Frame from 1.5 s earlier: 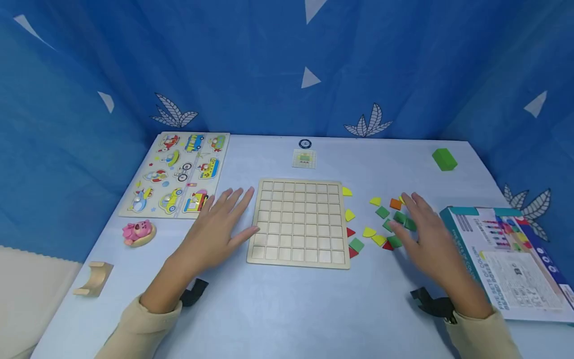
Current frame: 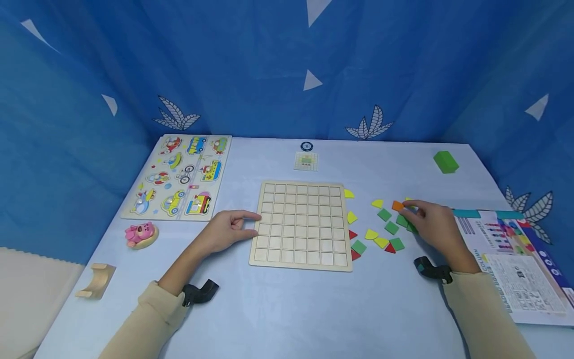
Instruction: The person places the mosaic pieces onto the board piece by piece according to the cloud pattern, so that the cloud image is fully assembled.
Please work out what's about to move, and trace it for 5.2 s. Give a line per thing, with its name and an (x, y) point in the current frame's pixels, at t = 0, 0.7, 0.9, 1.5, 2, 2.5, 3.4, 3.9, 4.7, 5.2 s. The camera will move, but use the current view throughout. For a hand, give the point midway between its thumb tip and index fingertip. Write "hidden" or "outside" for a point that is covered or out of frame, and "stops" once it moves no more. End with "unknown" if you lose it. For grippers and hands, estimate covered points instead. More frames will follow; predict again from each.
orange square tile: (397, 206) (344, 204) (316, 201) (302, 199) stops
yellow quarter-circle tile: (349, 194) (349, 194) (349, 194) (349, 194) (349, 194) (349, 194) (320, 198) (312, 199) stops
right hand: (406, 209) (349, 207) (319, 202) (303, 198) (314, 195) (353, 195) (317, 200) (309, 199) (382, 204) (375, 208)

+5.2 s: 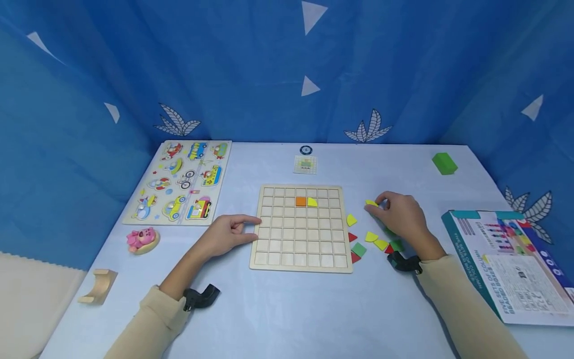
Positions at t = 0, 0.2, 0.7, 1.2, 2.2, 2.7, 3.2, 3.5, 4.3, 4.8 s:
yellow quarter-circle tile: (371, 203) (367, 205) (360, 208) (324, 213) stops
yellow quarter-circle tile: (410, 204) (410, 204) (410, 204) (410, 204) (410, 204) (411, 203) (412, 202) (410, 201) (394, 205) (370, 206)
right hand: (374, 210) (369, 210) (357, 211) (321, 216) (330, 211) (405, 201) (415, 207) (413, 206) (395, 210) (371, 211)

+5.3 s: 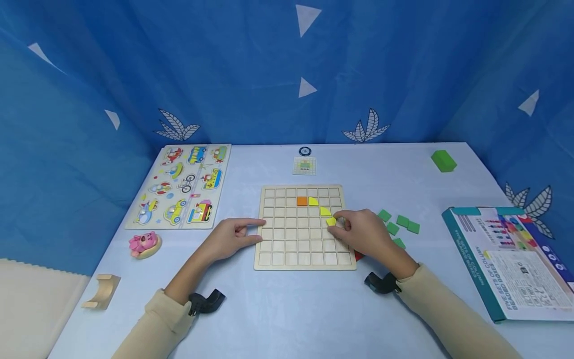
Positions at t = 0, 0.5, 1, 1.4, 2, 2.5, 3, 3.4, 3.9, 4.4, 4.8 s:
yellow quarter-circle tile: (352, 220) (352, 220) (352, 220) (352, 218) (356, 214) (309, 202) (291, 201) stops
right hand: (332, 224) (327, 223) (349, 214) (353, 220) (354, 217) (306, 204) (288, 202) (288, 203) (286, 203) (293, 201) (335, 199)

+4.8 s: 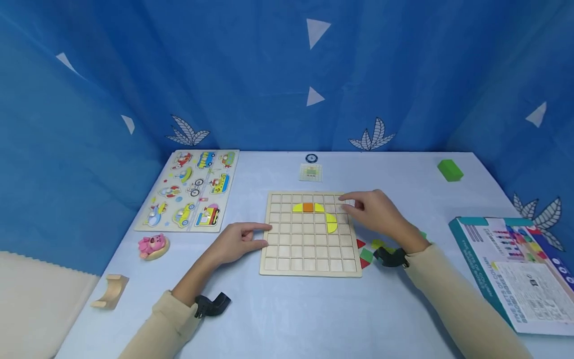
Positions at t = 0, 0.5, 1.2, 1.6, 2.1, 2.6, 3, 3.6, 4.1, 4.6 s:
yellow quarter-circle tile: (377, 243) (377, 243) (376, 244) (367, 237) (311, 227) (290, 215) stops
right hand: (341, 205) (375, 244) (376, 248) (368, 241) (311, 231) (290, 219) (289, 218) (286, 223) stops

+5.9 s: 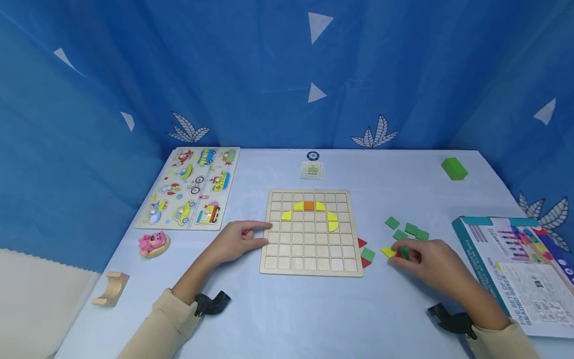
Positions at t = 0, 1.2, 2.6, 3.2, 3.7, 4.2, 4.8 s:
yellow quarter-circle tile: (388, 252) (381, 244) (285, 226) stops
right hand: (392, 258) (384, 249) (287, 228) (287, 229) (293, 224) (367, 219) (396, 228)

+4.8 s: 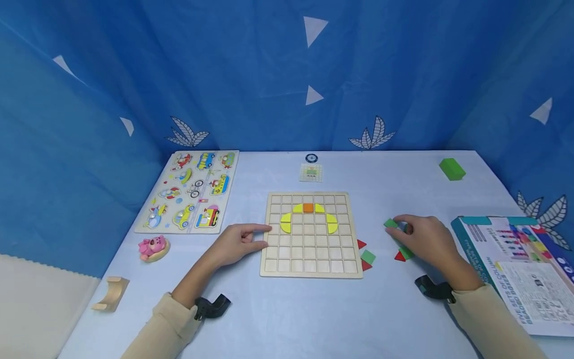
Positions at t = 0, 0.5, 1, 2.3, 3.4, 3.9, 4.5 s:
green square tile: (391, 224) (362, 222) (305, 218) (297, 218) stops
green square tile: (421, 236) (421, 236) (421, 236) (421, 236) (421, 235) (410, 231) (329, 226)
right hand: (395, 229) (363, 227) (304, 220) (310, 220) (423, 239) (413, 238) (331, 231)

